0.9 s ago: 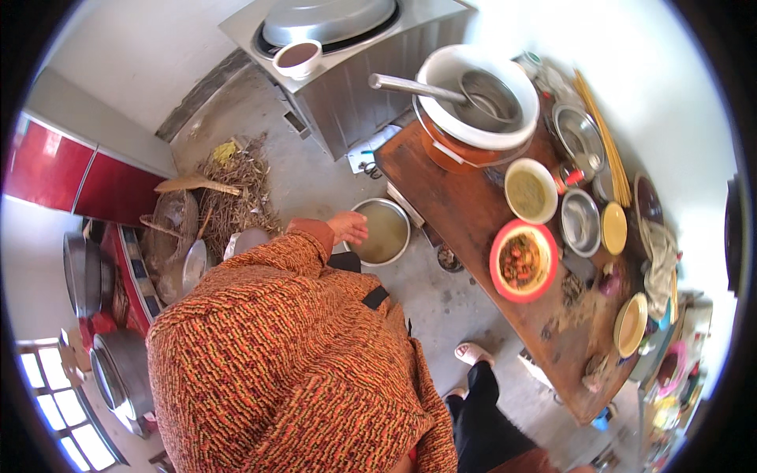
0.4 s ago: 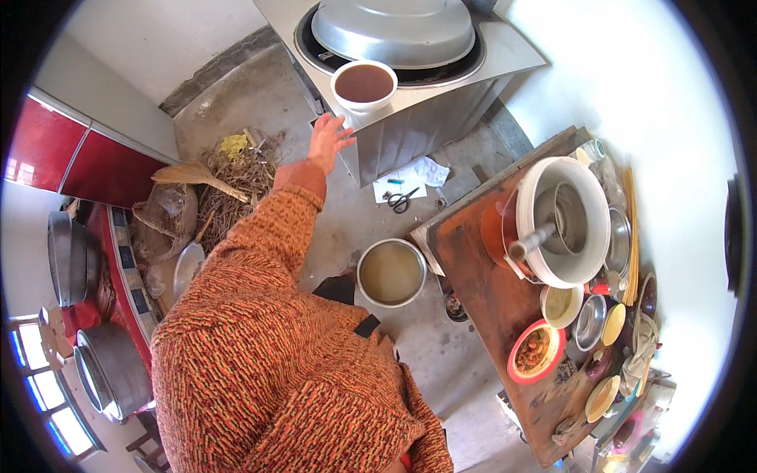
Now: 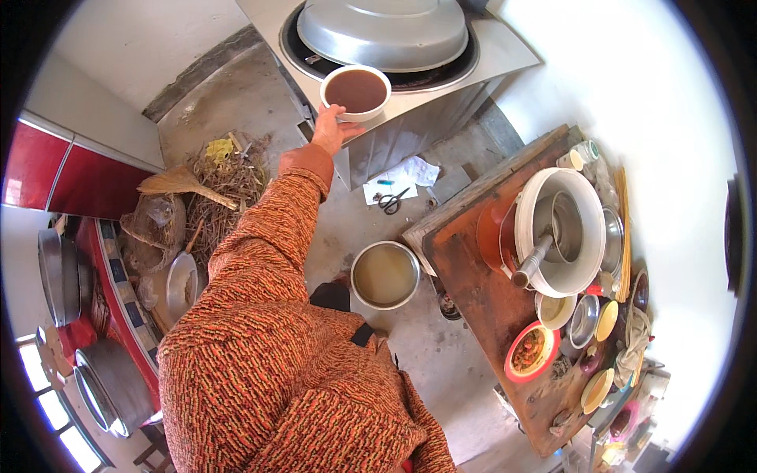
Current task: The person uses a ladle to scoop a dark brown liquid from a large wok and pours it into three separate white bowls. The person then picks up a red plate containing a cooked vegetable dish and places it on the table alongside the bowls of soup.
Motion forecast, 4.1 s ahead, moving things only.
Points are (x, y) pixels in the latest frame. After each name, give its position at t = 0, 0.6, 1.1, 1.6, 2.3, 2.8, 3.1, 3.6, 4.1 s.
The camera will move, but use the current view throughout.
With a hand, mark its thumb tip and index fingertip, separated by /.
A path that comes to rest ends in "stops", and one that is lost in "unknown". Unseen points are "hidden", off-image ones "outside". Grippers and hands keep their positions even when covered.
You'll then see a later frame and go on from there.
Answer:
white bowl of dark brown liquid: (356, 92) (356, 95) (363, 124) (405, 276) (503, 415) (538, 424) (553, 414) (572, 395) (570, 392)
left hand: (342, 107)/(340, 103) (342, 109)/(342, 106) (338, 136)/(340, 134) (360, 271)/(371, 258) (473, 398)/(485, 388) (521, 412)/(532, 400) (538, 404)/(547, 392) (555, 389)/(562, 378) (558, 389)/(563, 375)
right hand: (426, 370)/(415, 370) (418, 382)/(405, 381) (400, 396)/(388, 394) (415, 419)/(399, 411) (384, 443)/(379, 438) (478, 451)/(476, 445) (477, 453)/(472, 447) (552, 429)/(558, 422) (582, 375)/(602, 361)

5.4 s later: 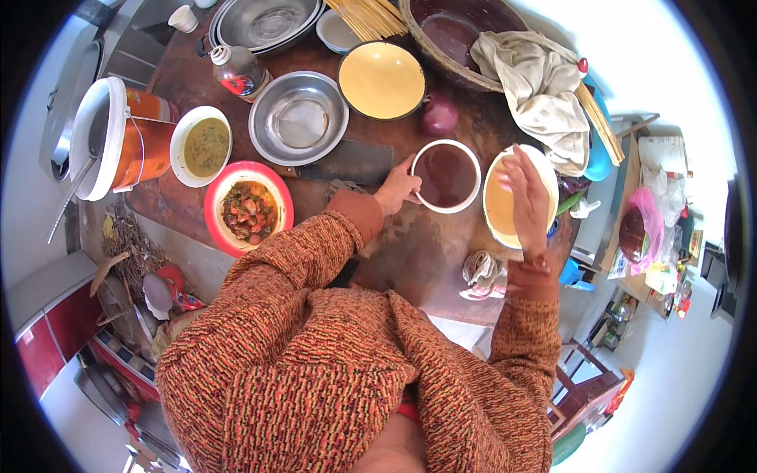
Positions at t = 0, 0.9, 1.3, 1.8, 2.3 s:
crumpled grey and pink rag: (484, 276) (464, 266) (397, 257) (374, 262) (364, 262)
left hand: (420, 184)/(427, 158) (366, 274)/(372, 262) (378, 275)/(385, 250) (341, 258)/(341, 266) (356, 285)/(364, 268)
right hand: (510, 171)/(513, 151) (462, 276)/(471, 275) (414, 266)/(401, 264) (406, 253)/(382, 244) (373, 272)/(371, 249)

